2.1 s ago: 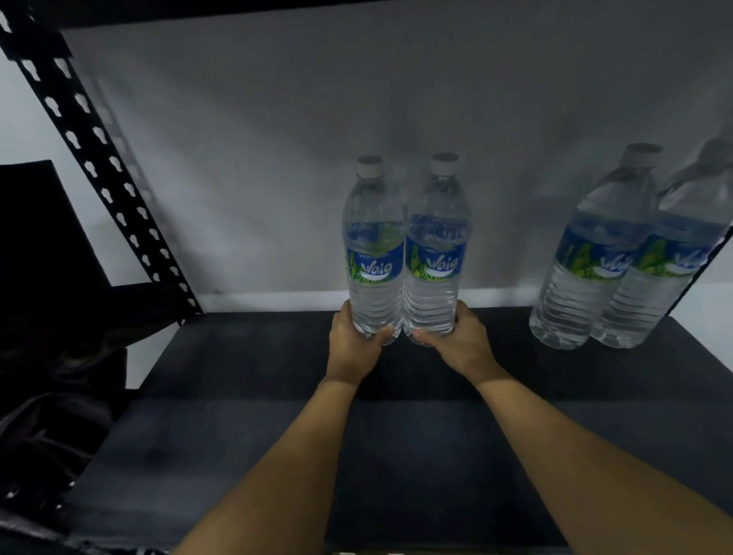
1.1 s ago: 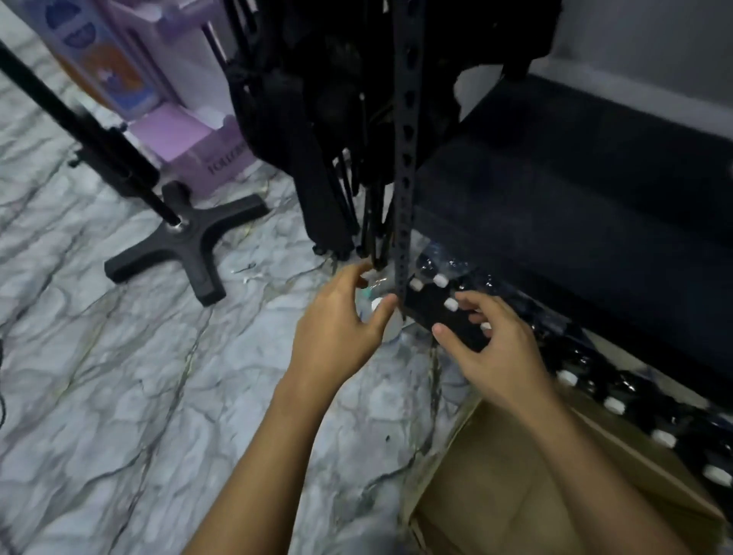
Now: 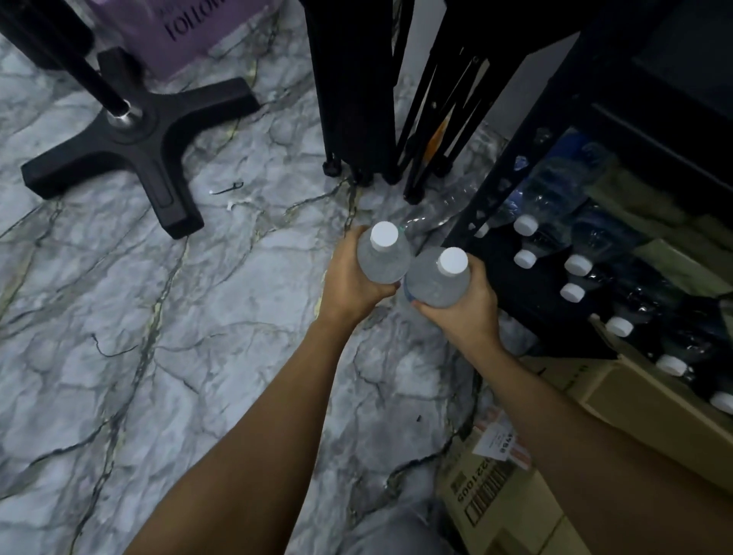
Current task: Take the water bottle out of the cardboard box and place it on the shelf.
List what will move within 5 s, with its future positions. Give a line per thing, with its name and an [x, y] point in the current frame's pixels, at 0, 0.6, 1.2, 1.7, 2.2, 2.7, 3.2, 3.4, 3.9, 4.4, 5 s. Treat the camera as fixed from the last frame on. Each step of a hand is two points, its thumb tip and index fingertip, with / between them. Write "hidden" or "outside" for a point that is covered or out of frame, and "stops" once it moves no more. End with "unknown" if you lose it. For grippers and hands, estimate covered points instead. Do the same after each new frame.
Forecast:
clear water bottle with blue-green label: [384, 256] [550, 236] hidden hidden hidden hidden outside hidden hidden hidden hidden
clear water bottle with blue-green label: [438, 278] outside hidden hidden hidden hidden hidden hidden hidden hidden hidden
left hand: [401, 283]/[369, 235] [657, 302]/[535, 126] unknown
right hand: [408, 302]/[453, 257] [692, 346]/outside unknown

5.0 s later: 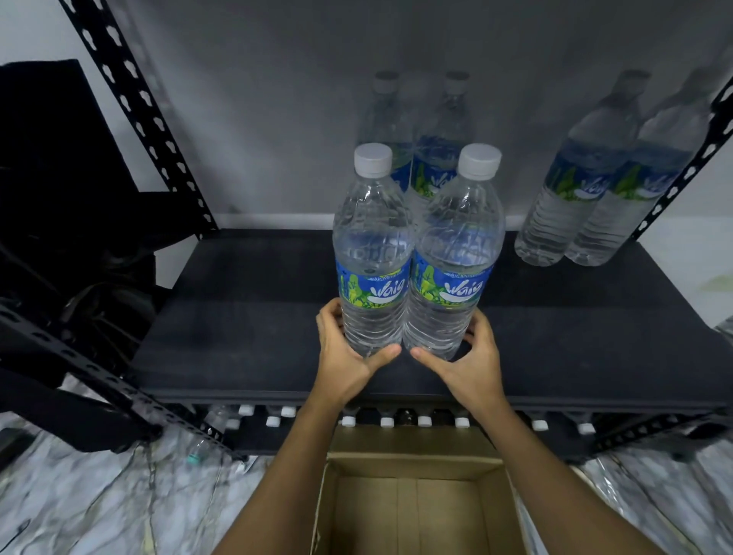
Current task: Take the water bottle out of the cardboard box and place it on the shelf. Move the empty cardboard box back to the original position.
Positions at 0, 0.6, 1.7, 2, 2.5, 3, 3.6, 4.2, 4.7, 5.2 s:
clear water bottle with blue-green label: [372, 254] [371, 255] [372, 257] [371, 257] [263, 270] [218, 222] [231, 178] [225, 193] stops
clear water bottle with blue-green label: [456, 256] [455, 256] [457, 257] [452, 258] [342, 262] [283, 215] [287, 175] [277, 194] stops
left hand: [401, 349]/[351, 301] [380, 346]/[354, 303] [391, 345]/[351, 303] [388, 346]/[357, 305] [289, 345]/[261, 313] [242, 289]/[208, 265] [249, 244]/[220, 215] [247, 272]/[233, 255] [294, 365]/[283, 333] [370, 470]/[354, 440]
right hand: [412, 353]/[456, 303] [412, 352]/[457, 302] [419, 353]/[459, 307] [415, 350]/[447, 311] [313, 346]/[347, 305] [260, 291]/[288, 269] [261, 246]/[289, 228] [276, 262]/[297, 246] [328, 373]/[347, 346] [432, 484]/[444, 457]

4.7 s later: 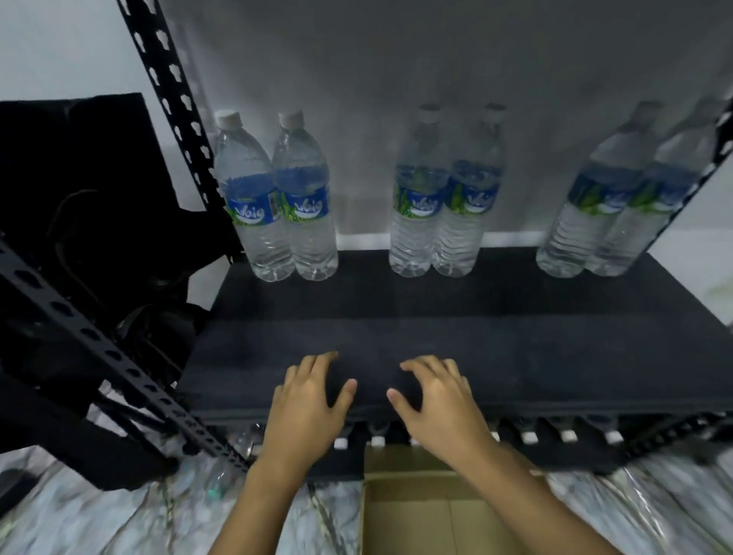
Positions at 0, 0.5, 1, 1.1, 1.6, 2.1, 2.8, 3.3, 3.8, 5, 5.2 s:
left hand: [351, 377]/[334, 347] [432, 481]/[408, 453] outside/[402, 539] outside/[400, 542] outside outside outside outside outside outside outside
right hand: [388, 383]/[399, 357] [496, 491]/[501, 464] outside/[558, 535] outside/[558, 539] outside outside outside outside unknown

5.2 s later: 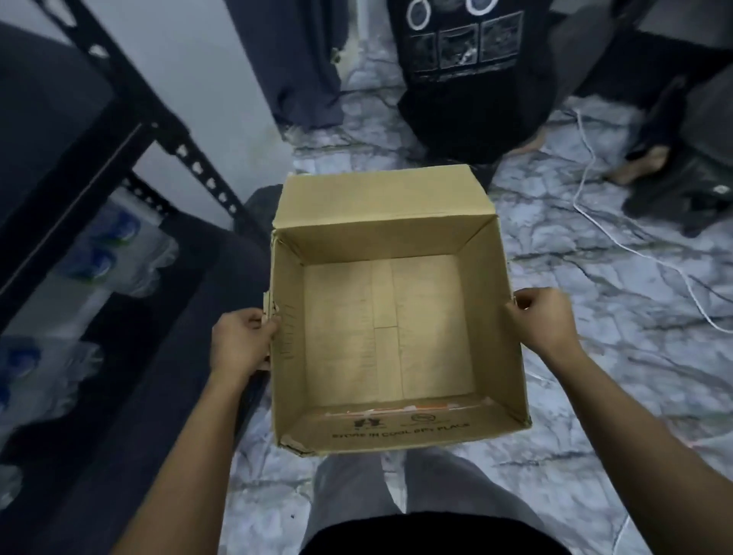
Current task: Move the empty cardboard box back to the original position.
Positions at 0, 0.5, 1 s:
open brown cardboard box: [395, 315] [414, 273] [414, 279]
left hand: [282, 316]/[278, 331] [332, 240]/[328, 246] [351, 257]/[341, 264]
right hand: [516, 306]/[527, 321] [516, 319]/[516, 325] [485, 313]/[477, 319]

